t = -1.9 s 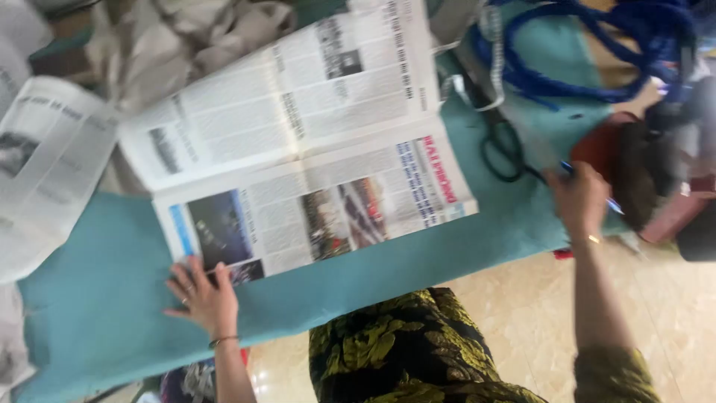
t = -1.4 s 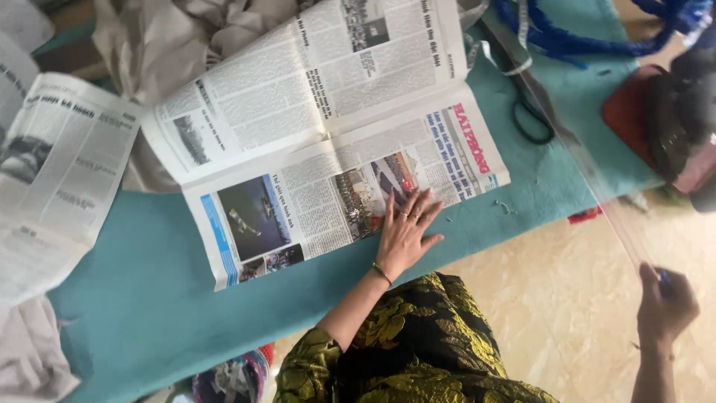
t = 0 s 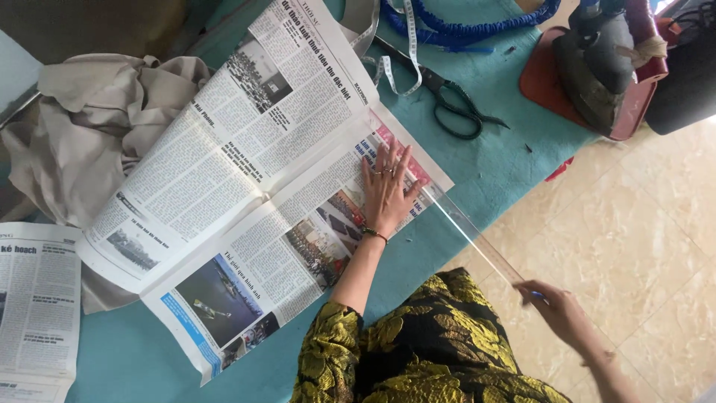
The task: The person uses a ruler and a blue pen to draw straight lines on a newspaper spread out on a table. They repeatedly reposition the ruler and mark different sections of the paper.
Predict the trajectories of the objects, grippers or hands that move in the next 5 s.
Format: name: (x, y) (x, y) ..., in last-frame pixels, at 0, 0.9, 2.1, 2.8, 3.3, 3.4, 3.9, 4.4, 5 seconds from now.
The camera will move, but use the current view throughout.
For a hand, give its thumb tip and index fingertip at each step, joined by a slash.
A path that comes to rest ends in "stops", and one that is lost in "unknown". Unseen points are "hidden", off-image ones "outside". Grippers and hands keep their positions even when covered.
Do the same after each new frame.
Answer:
long clear ruler with red markings: (453, 210) (477, 225) (468, 215) (467, 214) (467, 215) (467, 215) (471, 220) (471, 224) (386, 173)
blue pen: (539, 296) (522, 209) (488, 149) (476, 165) (401, 95) (396, 91) (470, 169) (486, 228) (438, 248)
left hand: (426, 180)/(408, 143) (440, 176)/(393, 132) (441, 177)/(392, 132) (442, 176)/(392, 133) (440, 175)/(394, 134) (439, 175)/(394, 133) (440, 176)/(392, 133) (440, 180)/(393, 135) (402, 214)/(391, 193)
right hand: (527, 295)/(515, 284) (520, 189)/(505, 178) (474, 159)/(509, 111) (459, 170)/(466, 165) (390, 105)/(392, 99) (386, 99)/(388, 96) (453, 178)/(457, 173) (494, 243)/(494, 235) (432, 254)/(431, 236)

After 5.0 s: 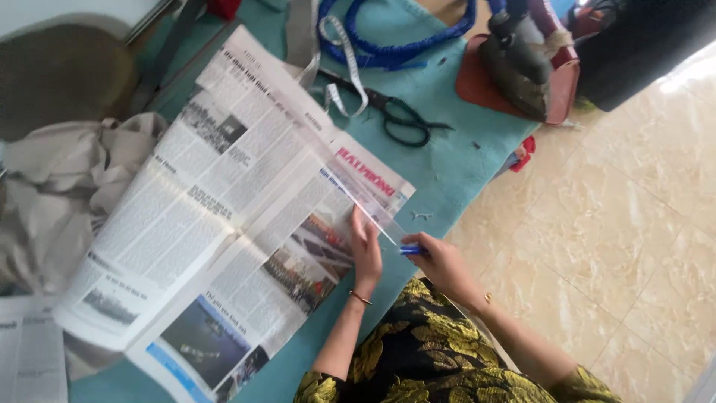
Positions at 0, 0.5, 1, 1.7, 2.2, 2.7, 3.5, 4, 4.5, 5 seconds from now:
long clear ruler with red markings: (349, 187) (155, 269) (302, 319) (300, 308) (305, 306) (300, 300) stops
blue pen: (411, 250) (383, 242) (389, 243) (393, 240) (394, 238) (391, 238) (395, 237) (415, 217) (395, 218) (392, 217)
left hand: (371, 223)/(359, 205) (180, 285)/(201, 278) (309, 296)/(300, 305) (309, 306)/(302, 289) (309, 302)/(303, 290) (377, 271)/(357, 243) (380, 268)/(359, 239) (381, 261)/(357, 241) (383, 269)/(356, 249) (382, 271)/(354, 249)
right hand: (406, 256)/(402, 239) (369, 250)/(365, 225) (369, 252)/(376, 232) (373, 250)/(389, 228) (371, 250)/(378, 215) (370, 249)/(374, 214) (378, 249)/(376, 213) (407, 207)/(386, 222) (371, 226)/(378, 225) (371, 231)/(376, 226)

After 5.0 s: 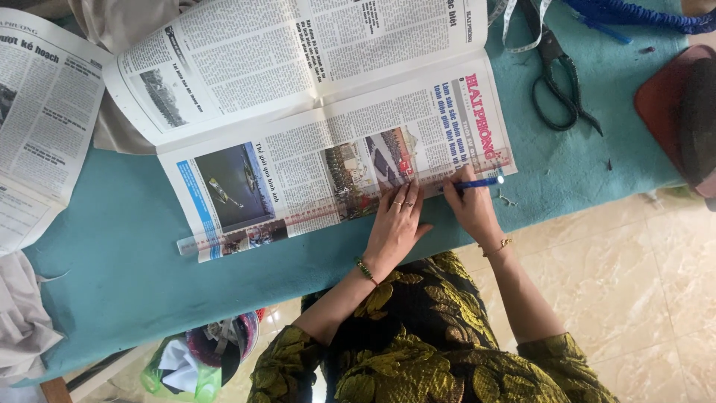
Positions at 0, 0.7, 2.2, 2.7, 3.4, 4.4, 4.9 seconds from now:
long clear ruler with red markings: (345, 204) (345, 202) (323, 213) (324, 218) (325, 219) (332, 209) (338, 210)
blue pen: (474, 184) (476, 172) (327, 206) (314, 213) (232, 237) (306, 241) (428, 221)
left hand: (432, 227)/(420, 191) (428, 230)/(416, 195) (275, 259)/(248, 234) (199, 245)/(196, 246) (203, 245)/(194, 247) (207, 242)/(192, 233) (366, 214)/(366, 186)
right hand: (444, 183)/(451, 182) (448, 164)/(447, 171) (302, 206)/(311, 205) (289, 211)/(296, 212) (208, 245)/(217, 241) (294, 226)/(283, 225) (419, 207)/(418, 196)

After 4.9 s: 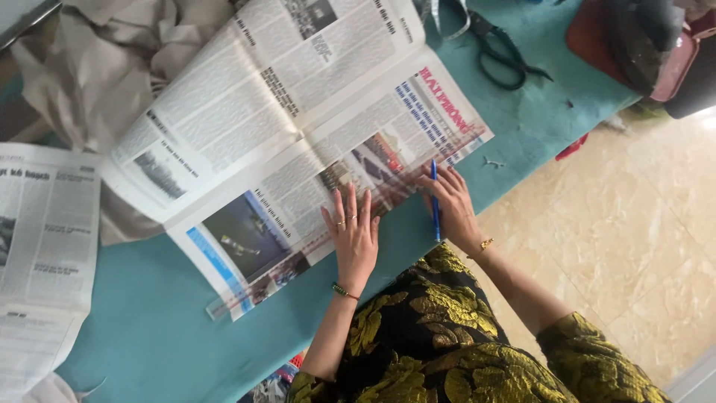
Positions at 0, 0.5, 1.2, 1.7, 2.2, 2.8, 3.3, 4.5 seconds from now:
long clear ruler with red markings: (350, 221) (351, 215) (318, 153) (320, 151) (316, 143) (315, 145) (313, 143) (309, 147)
blue pen: (435, 201) (442, 188) (403, 123) (405, 124) (403, 124) (403, 126) (402, 126) (414, 88)
left hand: (377, 215)/(368, 190) (389, 197)/(379, 167) (365, 144)/(356, 117) (389, 169)/(355, 141) (389, 164)/(349, 136) (385, 164)/(343, 136) stops
right hand: (422, 192)/(418, 182) (428, 179)/(422, 175) (389, 123)/(383, 111) (392, 121)/(385, 114) (393, 126)/(383, 115) (391, 128)/(382, 120) (392, 127)/(381, 120) (395, 88)/(400, 95)

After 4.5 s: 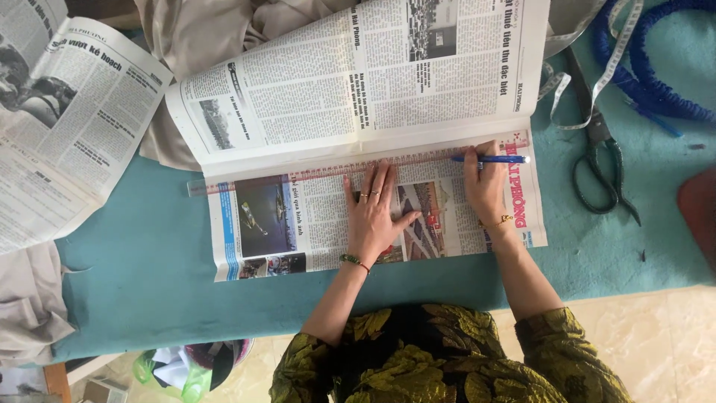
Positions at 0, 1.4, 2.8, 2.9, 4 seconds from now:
blue pen: (490, 159) (514, 141) (430, 277) (440, 277) (512, 257)
left hand: (423, 212)/(395, 167) (302, 196)/(281, 180) (334, 169)/(326, 158) (343, 169)/(327, 155) (353, 171)/(345, 165)
right hand: (471, 150)/(472, 157) (493, 135)/(486, 141) (412, 257)/(416, 258) (421, 257)/(423, 257) (491, 250)/(504, 239)

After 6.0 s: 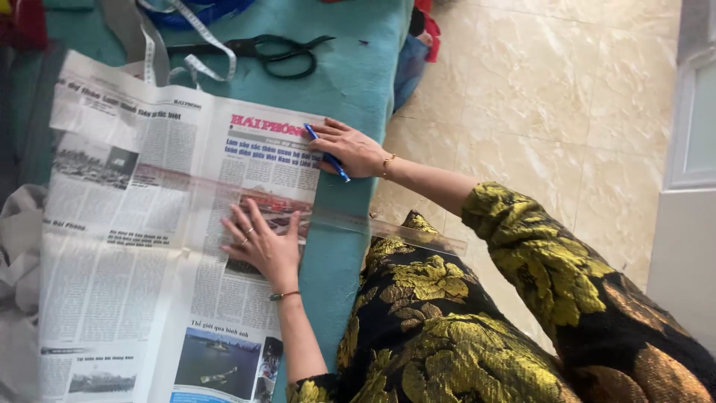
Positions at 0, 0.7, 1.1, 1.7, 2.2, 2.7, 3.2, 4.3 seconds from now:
long clear ruler with red markings: (300, 210) (346, 214) (347, 210) (341, 206) (342, 205) (334, 204) (333, 204) (341, 205)
blue pen: (327, 152) (323, 152) (321, 154) (321, 153) (322, 152) (299, 156) (230, 150) (321, 164)
left hand: (301, 216)/(249, 200) (303, 195)/(256, 182) (306, 191)/(253, 186) (304, 190)/(253, 186) (307, 194)/(253, 186) (304, 192)/(252, 186) (296, 190)/(253, 191) (303, 192)/(250, 185)
right hand: (315, 166)/(308, 149) (314, 167)/(303, 152) (313, 165)/(303, 153) (311, 166)/(303, 153) (312, 165)/(304, 153) (282, 164)/(273, 164) (216, 157)/(217, 154) (309, 179)/(310, 176)

